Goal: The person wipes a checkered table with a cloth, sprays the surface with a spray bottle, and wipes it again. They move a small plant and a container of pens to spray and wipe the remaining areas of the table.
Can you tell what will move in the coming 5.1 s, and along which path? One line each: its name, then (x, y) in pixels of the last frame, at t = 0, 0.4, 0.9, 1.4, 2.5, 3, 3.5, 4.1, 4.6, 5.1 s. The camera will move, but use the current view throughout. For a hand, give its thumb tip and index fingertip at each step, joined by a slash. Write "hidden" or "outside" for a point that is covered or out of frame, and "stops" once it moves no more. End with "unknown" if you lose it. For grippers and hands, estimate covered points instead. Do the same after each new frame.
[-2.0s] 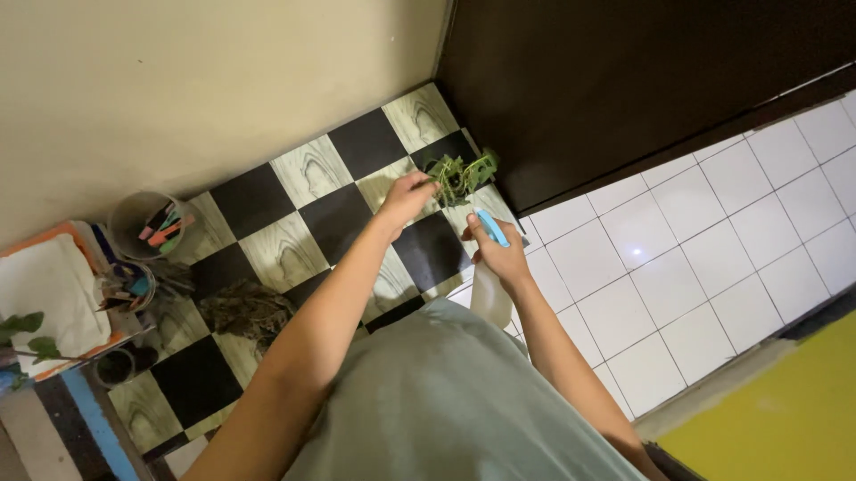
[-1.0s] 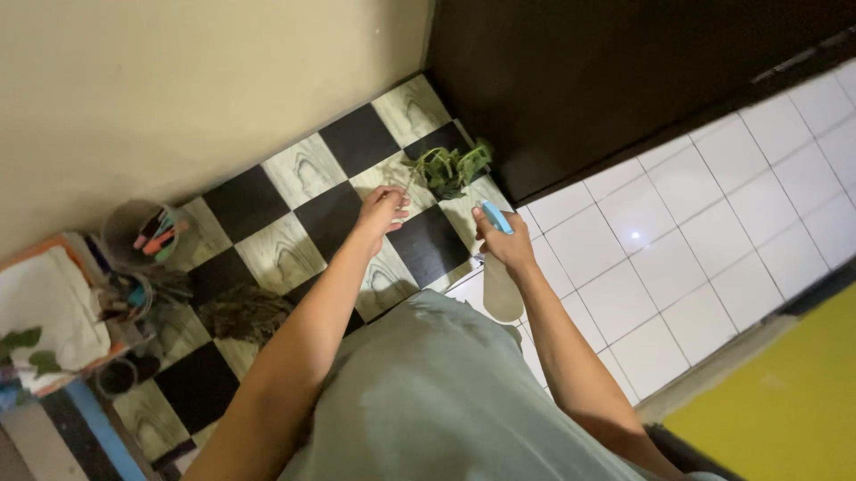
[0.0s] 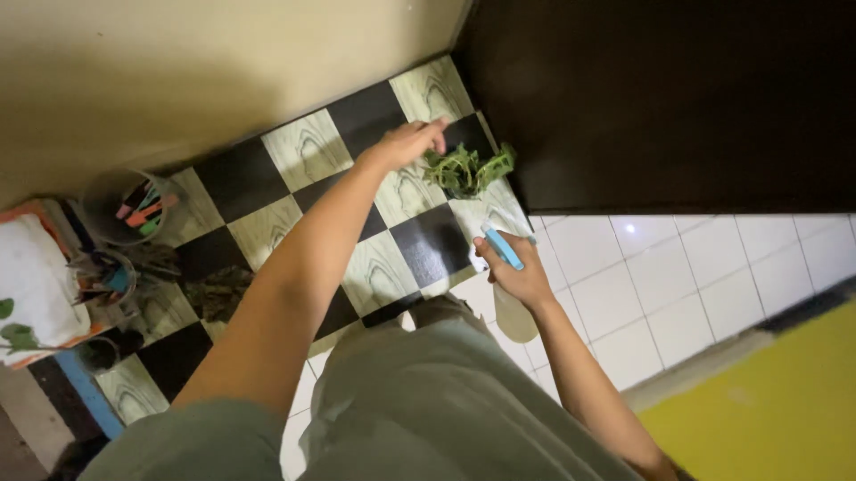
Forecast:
spray bottle with blue trigger head: (512, 285) (469, 304) (455, 267) (454, 286) (468, 300) (488, 282) (476, 293) (474, 259) (480, 295) (489, 292)
left hand: (439, 123)/(437, 154) (431, 146)/(424, 163) (434, 154)/(432, 166) (437, 171)/(444, 164) (425, 172)/(422, 162) (418, 176)/(416, 173) (445, 217)/(443, 214) (454, 222)/(452, 193) (440, 239)/(439, 218) (435, 244)/(435, 212)
right hand: (476, 238)/(481, 259) (450, 251)/(449, 268) (444, 209)/(444, 232) (441, 227)/(439, 249) (464, 239)/(461, 267) (501, 221)/(488, 242) (470, 234)/(464, 253) (463, 203)/(466, 223) (481, 236)/(476, 251) (495, 231)/(487, 255)

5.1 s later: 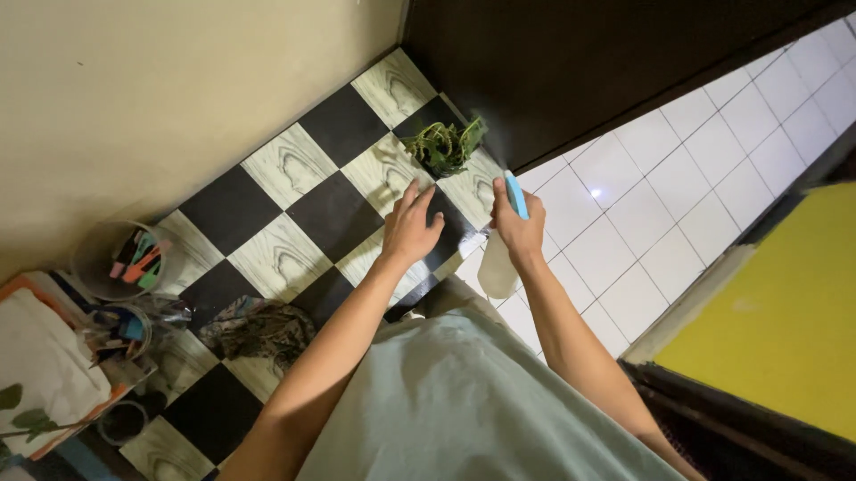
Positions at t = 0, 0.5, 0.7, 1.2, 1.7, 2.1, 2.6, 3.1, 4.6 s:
spray bottle with blue trigger head: (504, 240) (496, 264) (491, 265) (508, 256) (497, 269) (542, 258) (544, 250) (520, 254) (514, 266)
left hand: (439, 216)/(430, 187) (433, 238)/(423, 211) (425, 240)/(415, 213) (413, 245)/(402, 218) (424, 245)/(412, 213) (429, 252)/(414, 223) (441, 262)/(420, 234) (433, 261)/(423, 236) (423, 251)/(413, 227)
right hand: (494, 180)/(492, 208) (480, 213)/(477, 234) (472, 209)/(474, 236) (500, 205)/(495, 227) (473, 226)/(477, 246) (521, 209)/(523, 233) (517, 202)/(516, 222) (509, 199)/(503, 224) (482, 224)/(487, 244)

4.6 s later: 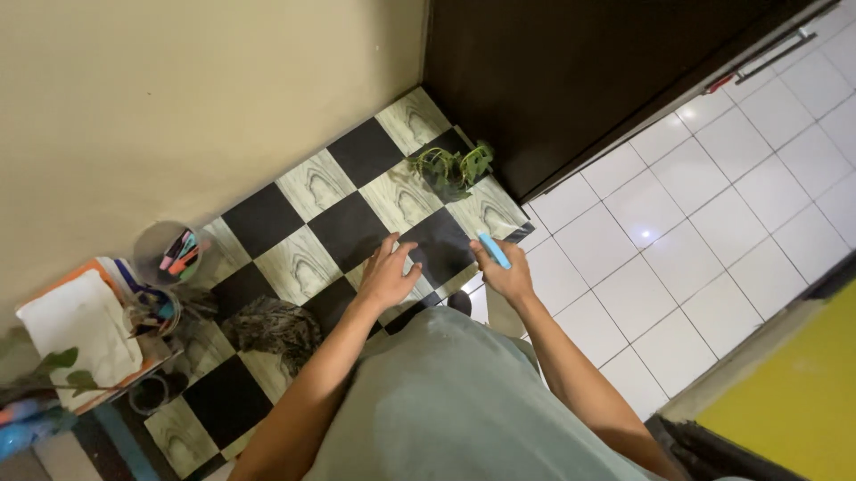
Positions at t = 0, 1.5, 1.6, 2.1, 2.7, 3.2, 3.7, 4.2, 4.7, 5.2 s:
spray bottle with blue trigger head: (502, 286) (517, 277) (517, 275) (512, 253) (516, 259) (426, 265) (394, 267) (369, 270) (350, 271) (327, 272)
small potted leafy plant: (451, 172) (451, 172) (451, 172) (453, 172) (427, 178) (340, 204) stops
dark patterned cloth: (274, 330) (274, 330) (274, 330) (274, 330) (274, 330) (274, 330) (274, 330) (279, 332) (282, 327) (417, 332)
left hand: (418, 267)/(413, 244) (421, 273)/(414, 250) (437, 273)/(426, 246) (471, 205)/(437, 169) (439, 202)/(410, 182) (359, 222)/(332, 202) (356, 279)/(319, 251) (328, 351)/(294, 337) (318, 354)/(312, 342) (402, 343)/(404, 326)
right hand: (471, 243)/(478, 264) (491, 242)/(495, 259) (481, 247)/(484, 256) (496, 241)/(499, 227) (502, 247)/(503, 236) (412, 267)/(417, 242) (384, 271)/(392, 237) (363, 289)/(362, 237) (346, 293)/(353, 253) (416, 337)/(416, 323)

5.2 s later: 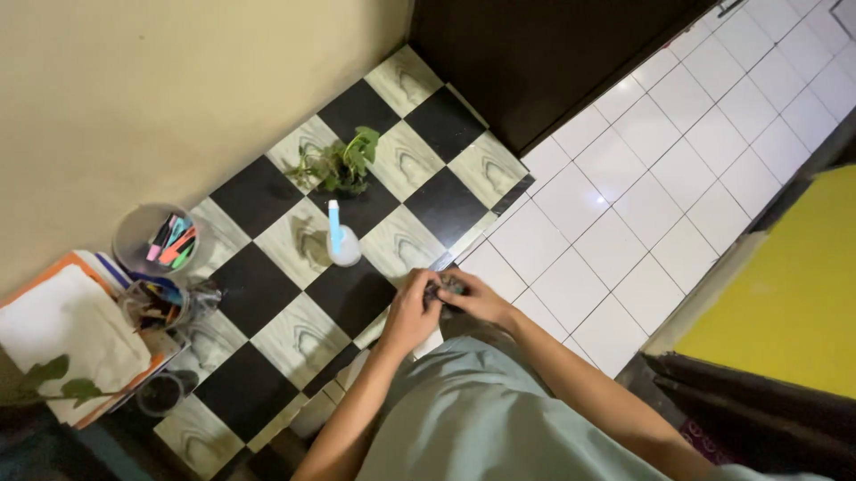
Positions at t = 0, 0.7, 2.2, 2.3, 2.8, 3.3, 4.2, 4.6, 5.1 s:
dark patterned cloth: (443, 287) (464, 156) (423, 170) (436, 196) (439, 178) (463, 154) (435, 179) (475, 150) (472, 217)
left hand: (435, 296)/(435, 279) (452, 219)/(430, 188) (408, 217)/(384, 200) (409, 217)/(383, 200) (410, 217)/(387, 198) (411, 219)/(393, 199) stops
right hand: (442, 292)/(437, 281) (482, 176)/(484, 149) (402, 200)/(386, 173) (426, 231)/(407, 207) (414, 198)/(413, 166) (435, 150)/(449, 123) (407, 197)/(400, 170) (443, 153)/(448, 125) (448, 235)/(438, 211)

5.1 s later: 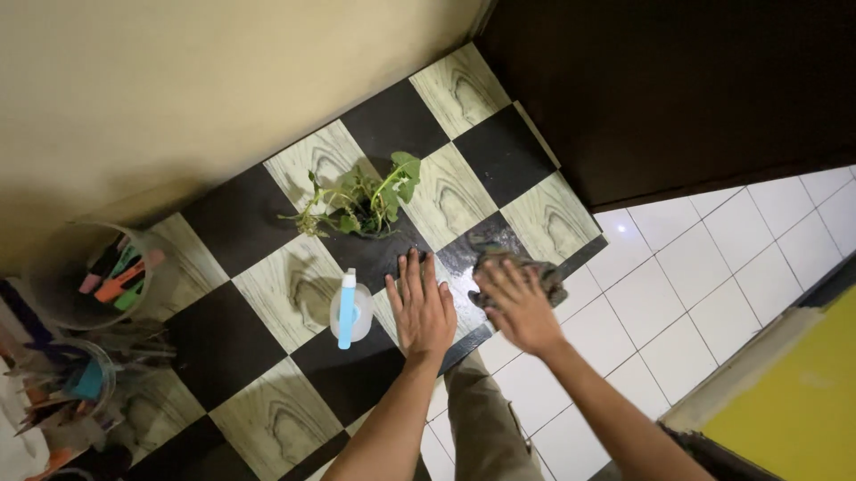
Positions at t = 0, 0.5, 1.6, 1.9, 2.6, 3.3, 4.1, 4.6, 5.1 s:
spray bottle with blue trigger head: (349, 310) (349, 310) (349, 310) (349, 310) (349, 310) (349, 310) (346, 308) (430, 378) (415, 469)
small potted leafy plant: (361, 203) (361, 203) (364, 207) (392, 193) (506, 139) (508, 126) stops
dark patterned cloth: (516, 279) (475, 175) (467, 290) (467, 290) (467, 290) (426, 340) (367, 343) (337, 390) (362, 471)
left hand: (443, 285)/(427, 255) (443, 283)/(420, 252) (437, 287)/(421, 268) (432, 286)/(420, 275) (434, 284)/(424, 276) (401, 368)/(393, 370) (354, 390)/(345, 373) (330, 433)/(316, 427) outside
right hand: (486, 304)/(477, 271) (437, 197)/(432, 162) (366, 248)/(368, 197) (396, 223)/(402, 192) (488, 185)/(508, 150) (432, 358)/(416, 329) (340, 304)/(343, 246) (406, 365)/(383, 355) outside

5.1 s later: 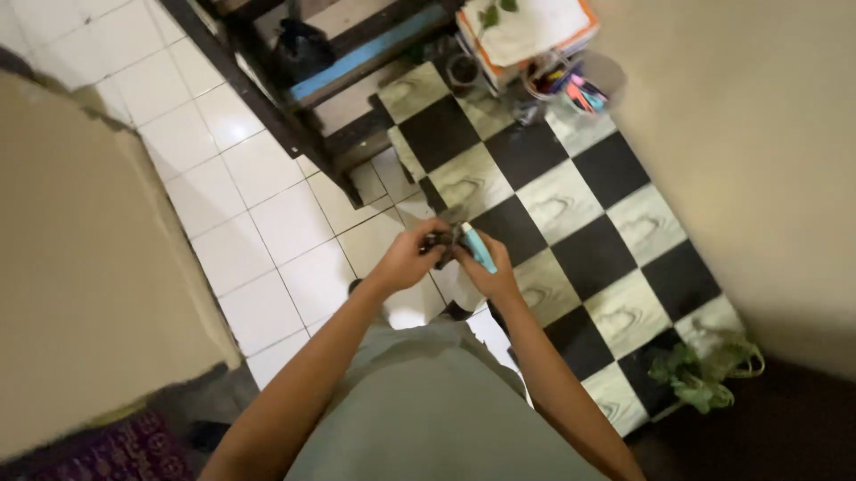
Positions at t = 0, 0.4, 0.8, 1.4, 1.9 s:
spray bottle with blue trigger head: (472, 271) (385, 262) (361, 263) (231, 169) (90, 114)
dark patterned cloth: (443, 238) (362, 242) (364, 231) (223, 189) (99, 132)
left hand: (443, 249)/(449, 238) (333, 245)/(330, 234) (333, 235)/(338, 193) (179, 179)/(185, 169) (56, 119)/(23, 98)
right hand: (457, 247)/(457, 238) (365, 242)/(370, 244) (353, 233)/(357, 235) (199, 152)/(202, 154) (55, 99)/(66, 101)

